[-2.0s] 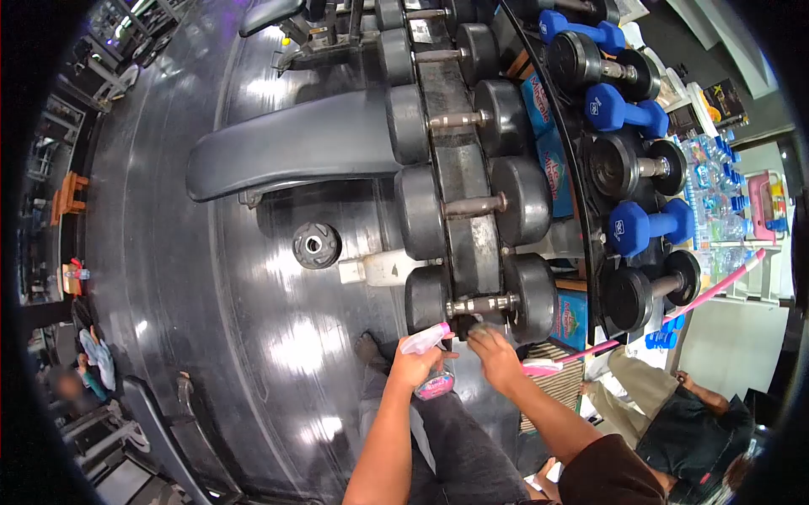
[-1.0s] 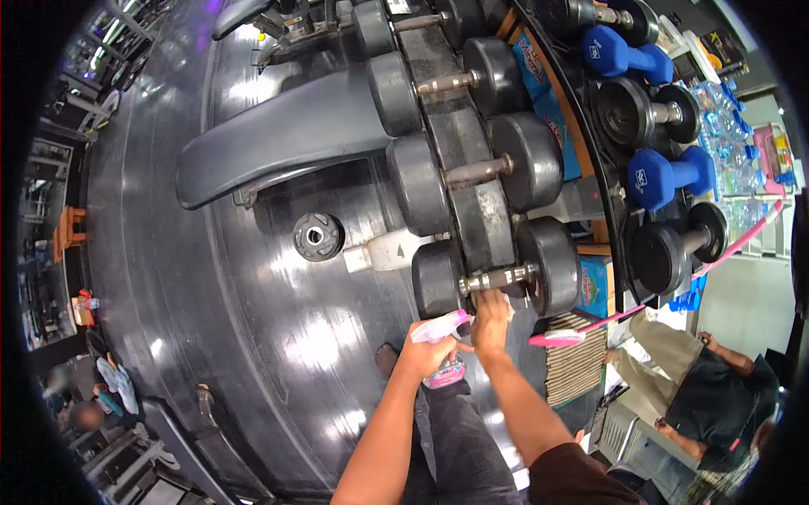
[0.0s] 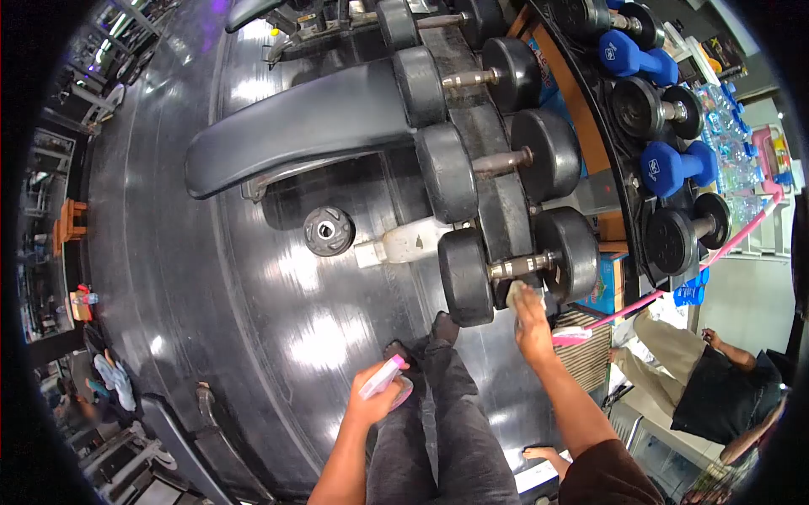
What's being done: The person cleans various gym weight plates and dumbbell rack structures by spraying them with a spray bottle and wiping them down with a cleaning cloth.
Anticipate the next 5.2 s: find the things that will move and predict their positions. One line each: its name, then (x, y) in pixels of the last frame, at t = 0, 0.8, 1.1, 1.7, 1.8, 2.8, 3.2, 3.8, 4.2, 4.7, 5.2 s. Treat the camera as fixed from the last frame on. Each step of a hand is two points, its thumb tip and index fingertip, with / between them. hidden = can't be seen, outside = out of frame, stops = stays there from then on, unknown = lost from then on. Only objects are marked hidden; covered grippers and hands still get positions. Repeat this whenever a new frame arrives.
pink spray bottle: (386, 381) (379, 383) (374, 388) (368, 391) (367, 392) (347, 348) (343, 330) (309, 322) (300, 324) (294, 321) (303, 327)
beige cleaning cloth: (521, 298) (514, 296) (524, 282) (524, 289) (521, 303) (440, 382) (381, 257) (398, 221) (415, 216) (384, 228) (379, 246)
left hand: (400, 383)/(404, 368) (392, 385)/(398, 371) (386, 391)/(391, 377) (377, 394)/(385, 378) (377, 394)/(385, 379) (360, 349)/(360, 343) (352, 328)/(354, 324) (315, 324)/(317, 319) (306, 326)/(309, 322) (301, 322)/(304, 319) (310, 326)/(311, 318)
right hand: (521, 320)/(514, 293) (507, 325)/(497, 299) (515, 298)/(510, 274) (505, 311)/(498, 284) (506, 329)/(497, 304) (442, 377)/(437, 360) (390, 283)/(375, 256) (390, 247)/(382, 233) (409, 244)/(399, 225) (381, 251)/(376, 240) (374, 266)/(378, 262)

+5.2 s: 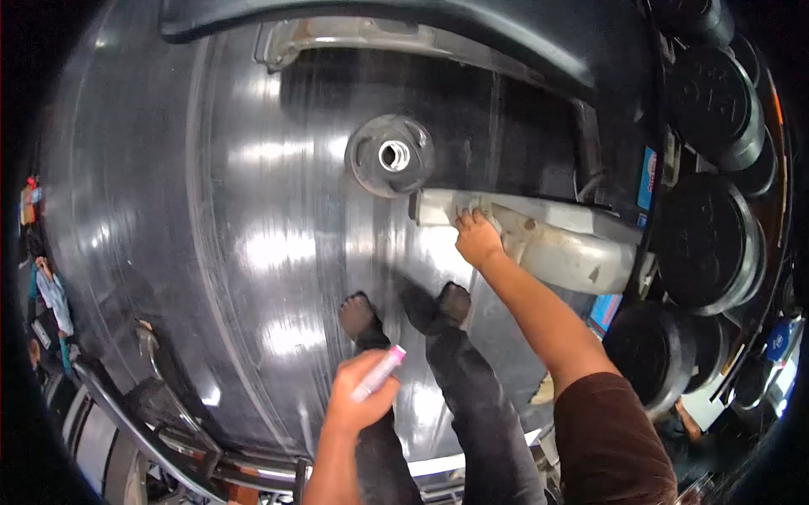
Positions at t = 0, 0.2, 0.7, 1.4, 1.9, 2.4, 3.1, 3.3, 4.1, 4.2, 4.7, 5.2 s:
pink spray bottle: (378, 375) (381, 391) (349, 406) (338, 434) (588, 470) (730, 329) (743, 380) (746, 375) (712, 385) (716, 394) (686, 412) (686, 419)
beige cleaning cloth: (478, 215) (515, 216) (586, 281) (577, 287) (638, 496) (765, 243) (776, 307) (789, 233) (766, 244) (743, 300) (752, 187) (747, 295)
left hand: (392, 374)/(396, 360) (397, 393)/(402, 380) (373, 409)/(378, 395) (365, 440)/(373, 424) (608, 449)/(620, 430) (733, 329)/(731, 321) (748, 370)/(748, 366) (751, 368)/(751, 361) (719, 377)/(717, 372) (724, 383)/(721, 379) (696, 400)/(690, 398) (700, 402)/(694, 397)
right hand: (463, 244)/(467, 237) (507, 255)/(507, 249) (574, 312)/(589, 272) (549, 325)/(552, 294) (653, 478)/(654, 447) (752, 278)/(769, 236) (784, 295)/(788, 277) (779, 275)/(794, 245) (755, 292)/(759, 265) (730, 338)/(737, 316) (756, 204)/(751, 185) (736, 326)/(747, 305)

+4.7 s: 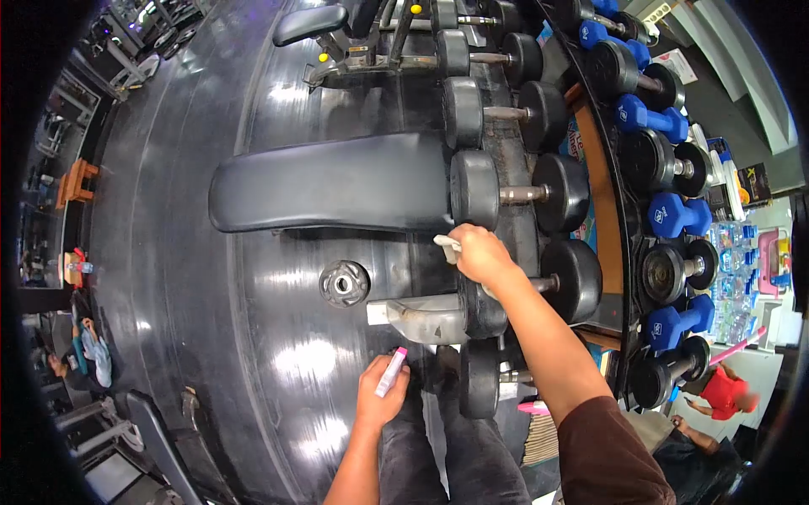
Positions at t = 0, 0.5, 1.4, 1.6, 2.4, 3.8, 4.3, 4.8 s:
pink spray bottle: (392, 372) (382, 372) (398, 365) (406, 365) (444, 369) (541, 371) (560, 337) (503, 317)
beige cleaning cloth: (451, 247) (481, 311) (493, 318) (493, 247) (534, 273) (578, 345) (605, 279) (593, 258)
left hand: (405, 370)/(401, 369) (397, 367)/(394, 365) (416, 362)/(412, 360) (425, 360)/(420, 358) (462, 365)/(459, 361) (561, 364)/(550, 361) (575, 334)/(566, 328) (509, 318)/(509, 295)
right hand: (464, 253)/(455, 245) (489, 335)/(470, 318) (511, 343)/(495, 315) (492, 263)/(481, 238) (534, 302)/(525, 284) (587, 347)/(589, 321) (594, 310)/(602, 282) (586, 286)/(587, 263)

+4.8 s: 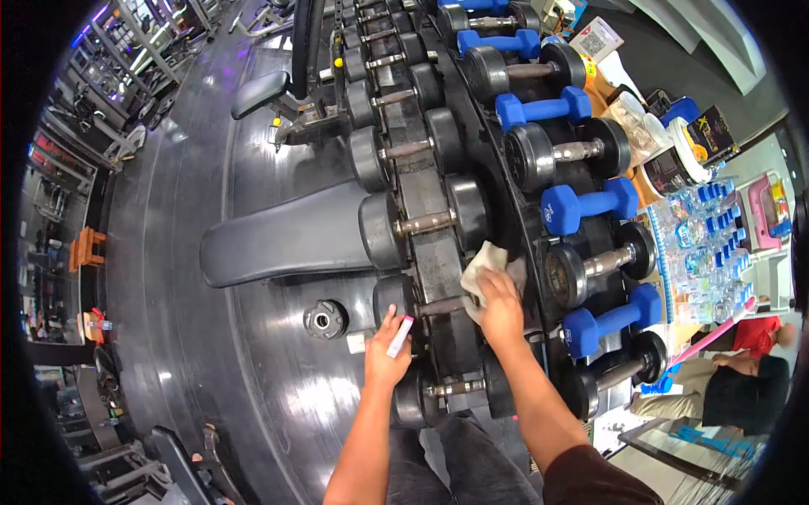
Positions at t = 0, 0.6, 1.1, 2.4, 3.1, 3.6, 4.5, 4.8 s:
pink spray bottle: (399, 337) (395, 338) (396, 337) (394, 335) (391, 338) (392, 341) (319, 284) (325, 277)
beige cleaning cloth: (488, 271) (484, 274) (485, 277) (492, 318) (484, 295) (366, 195) (363, 214) (431, 219)
left hand: (405, 337)/(404, 318) (405, 338)/(404, 320) (407, 338)/(404, 319) (406, 339)/(404, 321) (405, 334)/(403, 319) (402, 337)/(400, 321) (339, 279)/(330, 283) (344, 275)/(334, 276)
right hand: (485, 300)/(480, 278) (484, 289)/(478, 265) (486, 281)/(482, 257) (488, 344)/(486, 315) (478, 327)/(470, 299) (371, 214)/(364, 192) (374, 205)/(363, 188) (435, 216)/(442, 200)

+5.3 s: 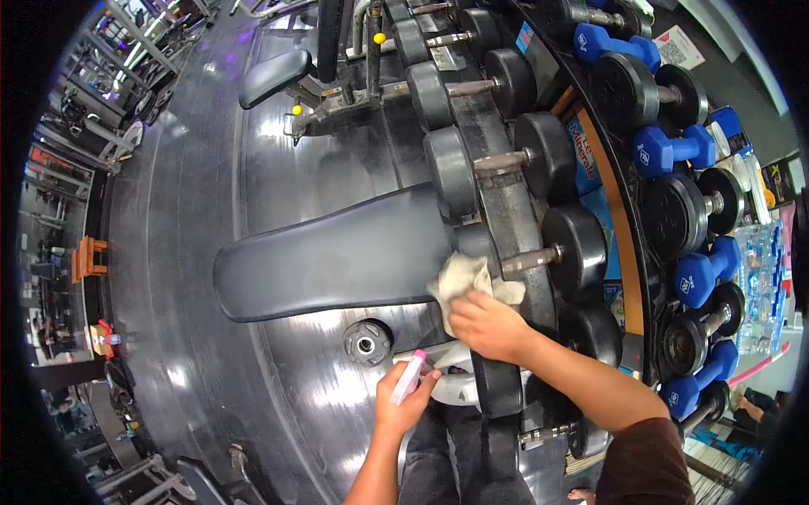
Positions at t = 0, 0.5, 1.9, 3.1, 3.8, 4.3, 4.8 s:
pink spray bottle: (408, 377) (392, 390) (385, 379) (475, 323) (482, 325) (484, 326) (490, 324)
beige cleaning cloth: (468, 284) (444, 240) (460, 247) (531, 255) (591, 235) (576, 244) (587, 244)
left hand: (438, 372)/(425, 373) (421, 385)/(408, 385) (412, 369)/(400, 366) (480, 331)/(488, 296) (484, 333)/(496, 305) (483, 334)/(491, 298) (486, 332)/(489, 292)
right hand: (462, 322)/(455, 312) (454, 268)/(447, 244) (474, 283)/(458, 265) (524, 264)/(519, 247) (588, 247)/(593, 226) (554, 202)/(557, 197) (581, 224)/(591, 207)

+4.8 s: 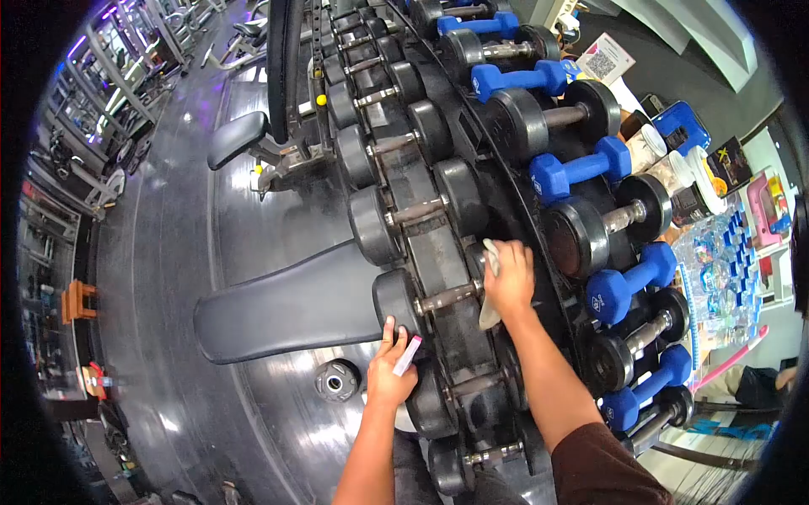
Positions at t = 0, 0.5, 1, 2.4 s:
beige cleaning cloth: (492, 278) (507, 276) (474, 241) (503, 309)
right hand: (486, 260)/(491, 243) (490, 290)/(504, 265) (474, 246)/(476, 222) (498, 332)/(496, 305)

